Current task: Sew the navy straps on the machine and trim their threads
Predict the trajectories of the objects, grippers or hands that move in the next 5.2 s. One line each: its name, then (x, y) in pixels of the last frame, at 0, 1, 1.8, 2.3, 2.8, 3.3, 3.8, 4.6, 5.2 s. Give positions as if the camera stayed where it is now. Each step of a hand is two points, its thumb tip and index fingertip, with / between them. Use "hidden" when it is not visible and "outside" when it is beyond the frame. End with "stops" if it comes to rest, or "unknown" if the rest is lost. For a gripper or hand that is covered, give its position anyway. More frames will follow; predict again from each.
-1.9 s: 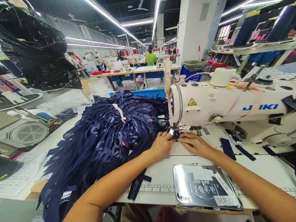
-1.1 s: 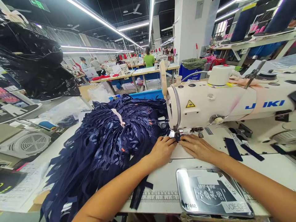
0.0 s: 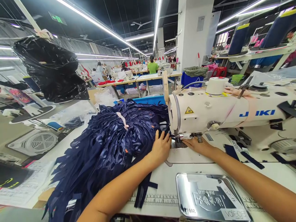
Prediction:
navy fabric strap: (177, 142) (177, 141) (166, 139) hidden hidden hidden hidden hidden hidden
navy fabric strap: (143, 187) (143, 187) (143, 187) (148, 212) (161, 170) (171, 169) (186, 168) (179, 151) (176, 152)
left hand: (169, 145)/(171, 139) (170, 141)/(174, 139) (148, 153)/(153, 146) (151, 206)/(146, 204) (159, 159)/(158, 157) unknown
right hand: (183, 140)/(180, 142) (182, 142)/(182, 143) (191, 149)/(181, 148) (150, 139)/(153, 130) (157, 136)/(156, 130) (251, 160)/(247, 165) unknown

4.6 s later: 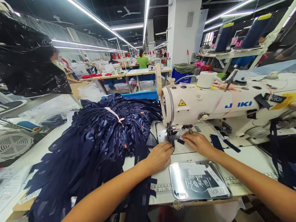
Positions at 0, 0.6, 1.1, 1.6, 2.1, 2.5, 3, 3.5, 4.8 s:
navy fabric strap: (172, 143) (171, 144) (172, 145) (171, 141) (172, 142) (172, 138) (172, 137) (171, 135) (170, 135)
left hand: (170, 156)/(175, 151) (170, 156)/(174, 151) (171, 157)/(174, 153) (171, 155)/(173, 153) (172, 153)/(174, 149) (174, 150)/(175, 146) (173, 146)/(175, 143) (171, 146)/(175, 143) (164, 149)/(170, 142)
right hand: (183, 140)/(180, 139) (181, 146)/(182, 148) (175, 140)/(174, 144) (174, 140)/(175, 143) (180, 142)/(173, 141) (182, 138)/(172, 138) (183, 138)/(172, 136) (179, 137)/(172, 136) (176, 143)/(171, 141)

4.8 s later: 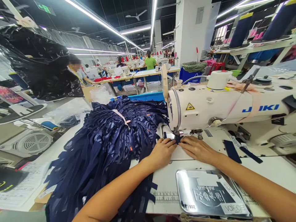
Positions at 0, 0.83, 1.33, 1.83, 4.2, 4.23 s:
left hand: (170, 153)/(178, 146) (167, 144)/(176, 140) (169, 141)/(171, 136) (169, 139)/(173, 135) (182, 155)/(178, 162) (182, 153)/(178, 160)
right hand: (184, 147)/(179, 145) (184, 141)/(179, 139) (186, 137)/(182, 140) (183, 140)/(181, 140) unknown

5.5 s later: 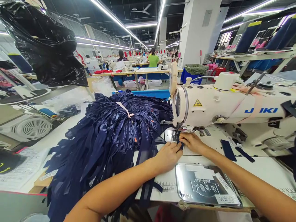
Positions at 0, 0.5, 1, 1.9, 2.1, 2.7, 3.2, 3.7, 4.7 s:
navy fabric strap: (180, 144) (180, 143) (179, 138) (181, 136) (181, 136) (177, 135) (177, 134) (178, 136) (180, 136)
left hand: (178, 156)/(180, 152) (177, 155)/(181, 152) (179, 150)/(182, 145) (179, 145)/(181, 140) (178, 145)/(181, 141) (170, 142)/(175, 140) (171, 144)/(177, 141) (178, 149)/(178, 149) (177, 146)/(180, 146)
right hand: (180, 139)/(181, 143) (183, 143)/(180, 146) (190, 140)/(179, 139) (189, 137)/(179, 135) (189, 137)/(179, 134) (182, 143)/(178, 141) (183, 143)/(179, 141) (186, 140)/(182, 142) (186, 137)/(180, 137)

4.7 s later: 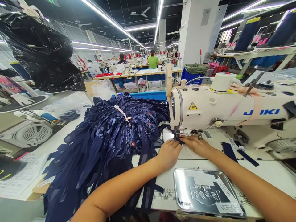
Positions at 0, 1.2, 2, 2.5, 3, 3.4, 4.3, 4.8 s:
left hand: (176, 150)/(179, 149) (171, 148)/(178, 144) (169, 146)/(175, 144) (166, 143)/(175, 142) (169, 141)/(169, 140) (168, 139)/(172, 134) (169, 135)/(172, 132) (158, 153)/(167, 149)
right hand: (185, 140)/(179, 140) (184, 144)/(179, 144) (183, 146)/(178, 144) (183, 145)/(178, 141) (180, 133)/(178, 136) (183, 139)/(179, 139) (180, 138)/(180, 139) (180, 134)/(178, 134)

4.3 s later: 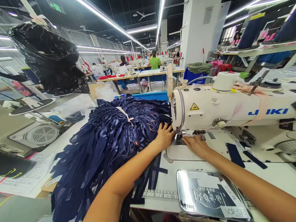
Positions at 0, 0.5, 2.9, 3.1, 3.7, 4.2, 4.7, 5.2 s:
navy fabric strap: hidden hidden hidden hidden (123, 153) (152, 157) (150, 177) (179, 173)
left hand: (171, 136)/(175, 133) (161, 154)/(169, 150) (161, 167)/(165, 162) (162, 168)/(167, 163) (133, 154)/(134, 153) (133, 165)/(130, 166) (155, 204)/(158, 204) (175, 175)/(171, 179)
right hand: (183, 139)/(183, 140) (182, 134)/(181, 134) unknown

